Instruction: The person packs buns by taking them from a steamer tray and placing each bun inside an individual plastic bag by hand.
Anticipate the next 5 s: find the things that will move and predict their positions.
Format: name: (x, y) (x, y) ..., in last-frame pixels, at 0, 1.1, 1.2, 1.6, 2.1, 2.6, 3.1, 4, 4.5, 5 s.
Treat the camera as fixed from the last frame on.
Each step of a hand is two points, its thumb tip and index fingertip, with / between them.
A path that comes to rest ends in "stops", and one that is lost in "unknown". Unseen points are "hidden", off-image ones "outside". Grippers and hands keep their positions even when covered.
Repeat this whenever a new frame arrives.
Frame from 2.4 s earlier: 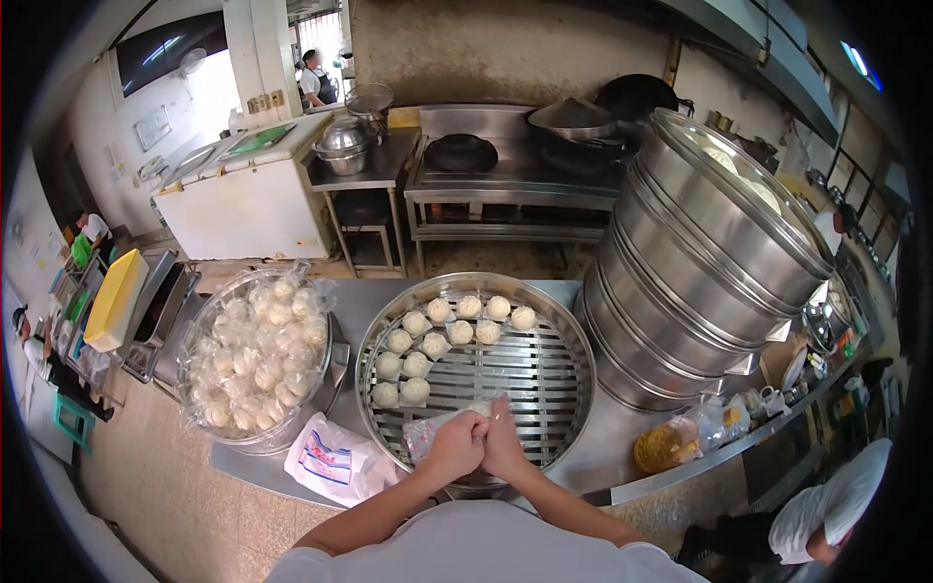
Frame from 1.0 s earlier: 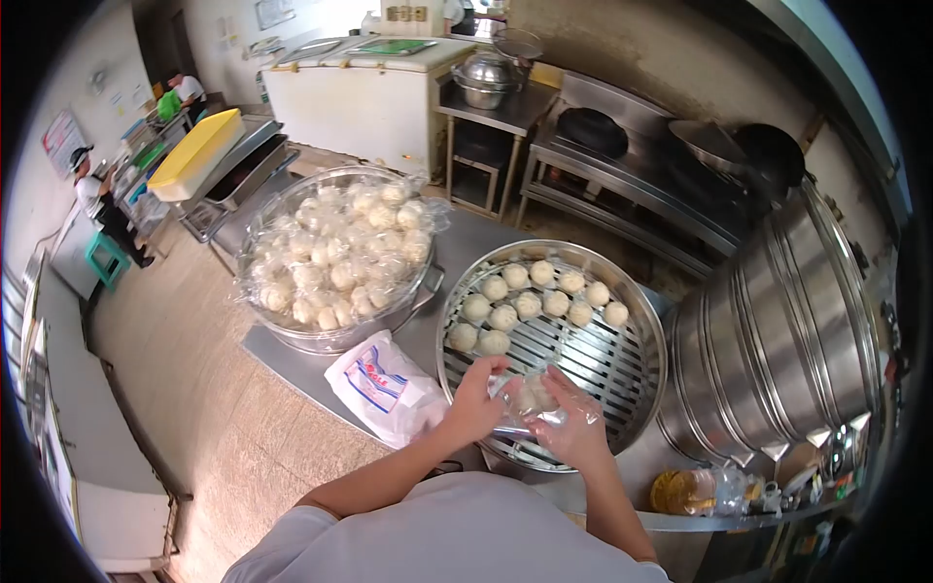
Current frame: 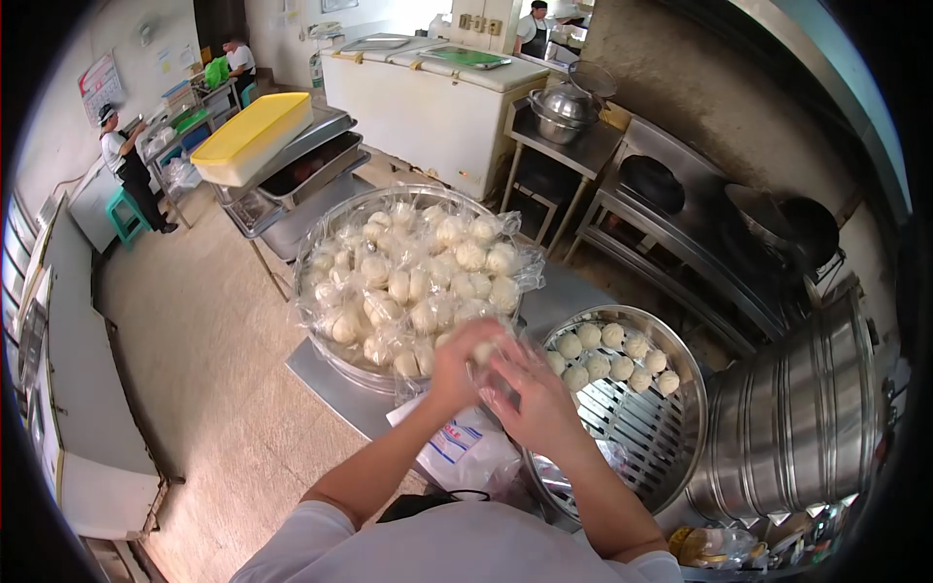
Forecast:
pack of plastic bags with red print: (602, 459) (582, 460) (583, 461) (596, 462) (575, 462) stops
clear plastic bag: hidden hidden hidden (655, 482) (643, 476) (619, 469) (556, 344) (526, 341) (591, 373) (621, 427)
white steamed bun: (540, 396) (540, 396) (540, 396) (540, 396) (540, 396) (540, 396) (540, 396) (502, 374) (576, 418) (607, 479)
white steamed bun: (567, 405) (567, 405) (567, 405) (567, 405) (567, 405) (567, 405) (559, 401) (543, 393) (601, 419) (636, 481)
left hand: (502, 355)/(499, 327) (591, 473)/(593, 469) (590, 473)/(588, 469) (624, 488)/(623, 479) (626, 482)/(623, 482) (623, 471)/(618, 466) (536, 353)/(559, 370) (498, 354)/(530, 356) (585, 400)/(598, 389) (610, 423)/(603, 412)
right hand: (487, 394)/(500, 357) (608, 474)/(615, 483) (614, 476)/(620, 483) (661, 486)/(662, 484) (651, 483)/(650, 486) (619, 471)/(623, 468) (573, 413)/(573, 396) (547, 404)/(556, 380) (610, 434)/(639, 405) (653, 478)/(646, 461)

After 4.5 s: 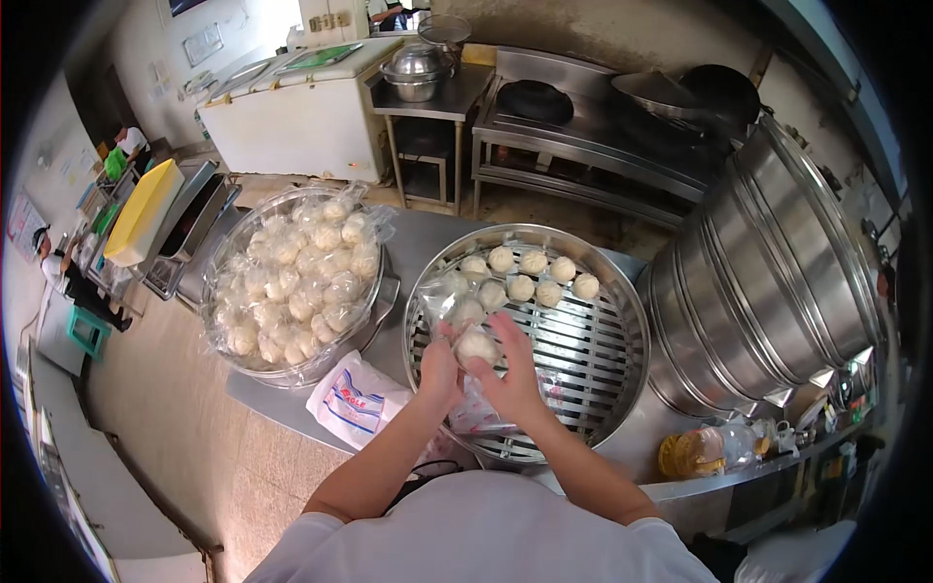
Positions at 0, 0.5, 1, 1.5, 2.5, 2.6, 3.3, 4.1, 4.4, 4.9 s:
clear plastic bag: (443, 303) (508, 350) (576, 409) (621, 415) (532, 367) (508, 372) (481, 379) (563, 399) (535, 398) (492, 414)
white steamed bun: (466, 354) (526, 410) (561, 432) (587, 433) hidden hidden hidden hidden hidden hidden
white steamed bun: (477, 347) (543, 406) (583, 431) (612, 439) (537, 362) (520, 367) (488, 379) hidden hidden (484, 410)
left hand: (444, 333)/(462, 317) (490, 349)/(479, 340) (570, 417)/(571, 418) (619, 446)/(615, 438) (524, 411)/(523, 398) (502, 410)/(496, 397) (485, 409)/(480, 398) (566, 440)/(566, 439) (545, 438)/(545, 436) (493, 417)/(488, 394)
right hand: (472, 361)/(493, 320) (548, 399)/(538, 381) (606, 417)/(588, 394) (636, 423)/(625, 413) (531, 357)/(533, 346) (506, 366)/(514, 345) (488, 395)/(493, 359) (547, 406)/(567, 394) (520, 413)/(538, 383) (492, 432)/(488, 401)

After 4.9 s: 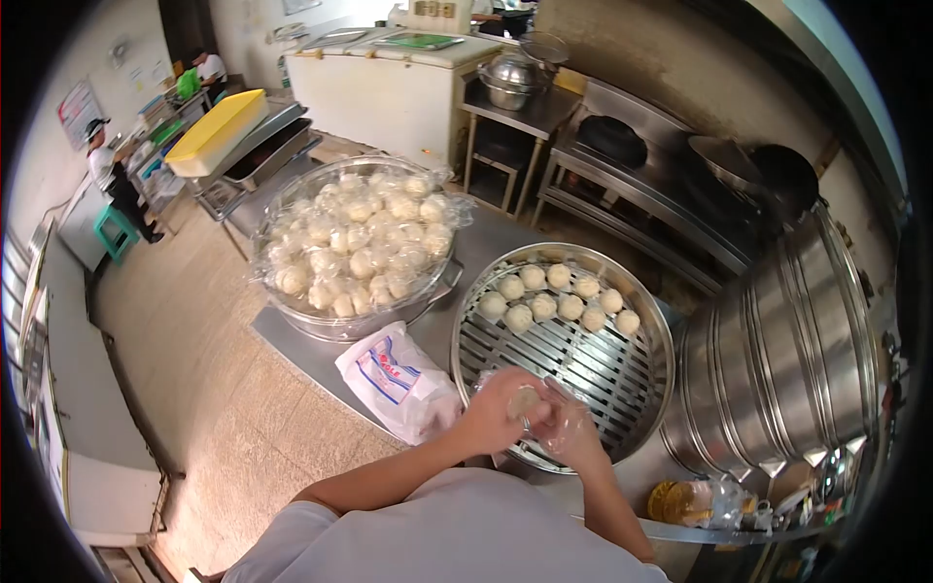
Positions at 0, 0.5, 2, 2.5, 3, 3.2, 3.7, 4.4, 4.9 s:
clear plastic bag: (536, 407) (443, 388) (259, 220) (273, 232) hidden hidden hidden hidden hidden
clear plastic bag: hidden hidden hidden hidden hidden hidden (610, 412) (580, 391) (470, 281)
white steamed bun: (525, 404) (426, 389) hidden hidden hidden hidden hidden hidden hidden
left hand: (539, 409)/(541, 386) (419, 356)/(450, 360) (258, 224)/(250, 216) (270, 239)/(263, 238) (526, 419)/(536, 411) (540, 435)/(542, 428) (605, 438)/(602, 430) (561, 396)/(553, 400) (451, 289)/(474, 305)
right hand: (528, 425)/(533, 395) (439, 404)/(430, 363) (311, 337)/(312, 314) (507, 358)/(515, 346) (560, 422)/(577, 437) (571, 427)/(575, 426) (612, 415)/(592, 431) (560, 403)/(557, 412) (521, 315)/(522, 307)

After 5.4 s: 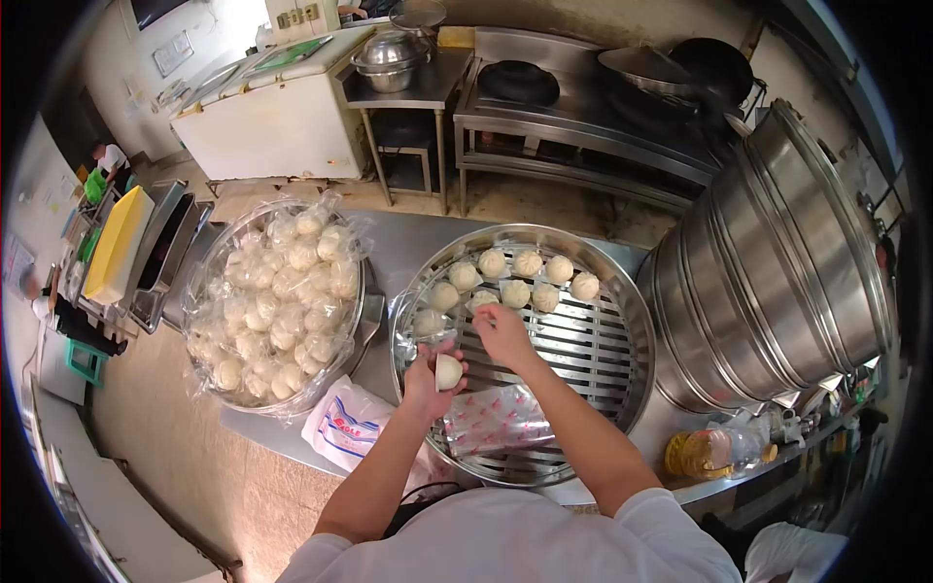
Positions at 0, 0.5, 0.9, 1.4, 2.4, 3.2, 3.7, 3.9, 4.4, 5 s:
clear plastic bag: (426, 321) (410, 313) (470, 324) (555, 442) (586, 406) (544, 398) (522, 400) (531, 408) (526, 421) (367, 446)
white steamed bun: (446, 372) (438, 359) (495, 375) (550, 442) (568, 421) hidden hidden hidden hidden hidden
white steamed bun: (484, 302) (493, 322) (513, 372) (582, 446) (579, 417) (551, 399) hidden hidden hidden (376, 453)
left hand: (424, 348)/(449, 343) (409, 343)/(437, 339) (490, 357)/(513, 349) (560, 412)/(559, 412) (567, 443)/(563, 443) (532, 453)/(541, 452) (526, 430)/(523, 426) (527, 442)/(529, 440) (518, 451)/(520, 451) (404, 467)/(393, 428)
right hand: (478, 326)/(477, 310) (483, 335)/(500, 322) (505, 383)/(519, 353) (587, 452)/(574, 424) (603, 407)/(577, 408) (545, 407)/(577, 376) (526, 420)/(535, 388) (516, 425)/(523, 391) (512, 445)/(509, 412) (350, 452)/(347, 447)

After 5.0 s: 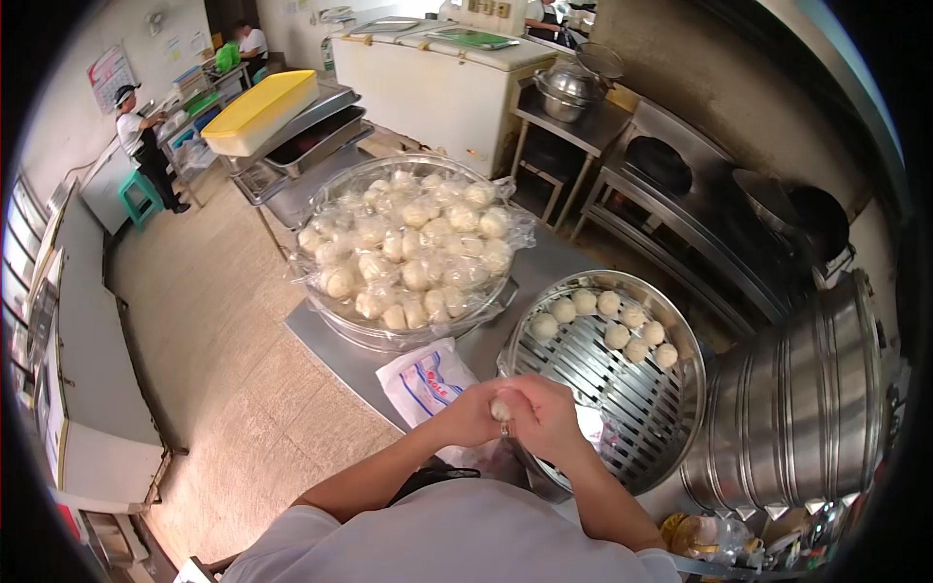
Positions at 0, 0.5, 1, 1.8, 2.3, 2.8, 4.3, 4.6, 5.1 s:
clear plastic bag: (507, 398) (352, 266) (345, 284) hidden hidden hidden hidden hidden hidden
clear plastic bag: hidden hidden hidden hidden (653, 460) (641, 431) (556, 308) (531, 303) (596, 335)
white steamed bun: (544, 326) (544, 326) (544, 326) (544, 326) (544, 326) (544, 326) (528, 371) (507, 354) (560, 370)
white steamed bun: (563, 310) (563, 310) (563, 310) (563, 310) (563, 310) (563, 310) (563, 310) (565, 302) (575, 384)
left hand: (519, 430)/(524, 393) (363, 269)/(352, 261) (345, 287)/(338, 268) (554, 400)/(561, 365) (632, 483)/(629, 480) (626, 440)/(623, 433) (528, 330)/(554, 330) (505, 311)/(528, 307) (567, 340)/(591, 344)
right hand: (506, 394)/(504, 389) (457, 368)/(456, 357) (633, 427)/(637, 426) (635, 449)/(635, 451) (662, 471)/(653, 478) (644, 441)/(634, 447) (585, 313)/(581, 308) (565, 317)/(570, 297) (592, 373)/(599, 350)

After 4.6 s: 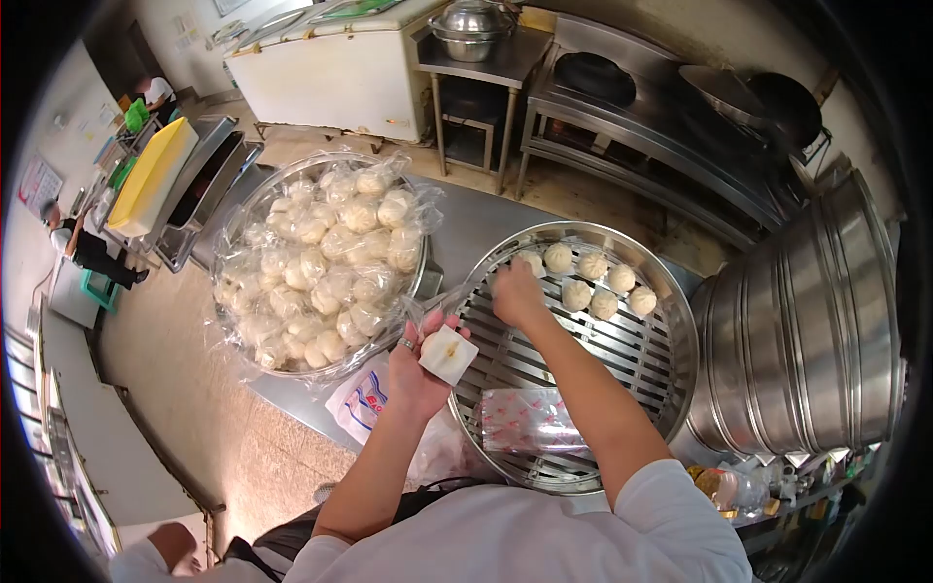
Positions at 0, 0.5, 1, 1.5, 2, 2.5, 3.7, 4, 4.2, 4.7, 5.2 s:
clear plastic bag: (440, 306) (529, 327) (575, 390) (587, 451) (524, 452) (455, 437) (643, 503) (639, 544) (646, 565) outside (578, 570)
white steamed bun: (448, 354) (511, 361) (554, 408) (565, 441) hidden hidden hidden hidden hidden hidden hidden
white steamed bun: (503, 274) (521, 385) (565, 426) (586, 451) (531, 451) (483, 429) hidden hidden hidden hidden hidden
left hand: (411, 325)/(438, 312) (491, 343)/(526, 339) (564, 389)/(576, 400) (573, 440)/(581, 434) (523, 464)/(524, 457) (496, 495)/(502, 495) (619, 528)/(624, 527) (630, 565)/(631, 563) outside outside (563, 577)/(600, 535)
right hand: (503, 295)/(504, 271) (525, 385)/(533, 350) (596, 419)/(576, 408) (601, 460)/(585, 428) (535, 446)/(516, 422) (504, 432)/(485, 439) (615, 522)/(642, 508) (612, 548)/(632, 531) (620, 564)/(647, 548) outside outside/(566, 575)

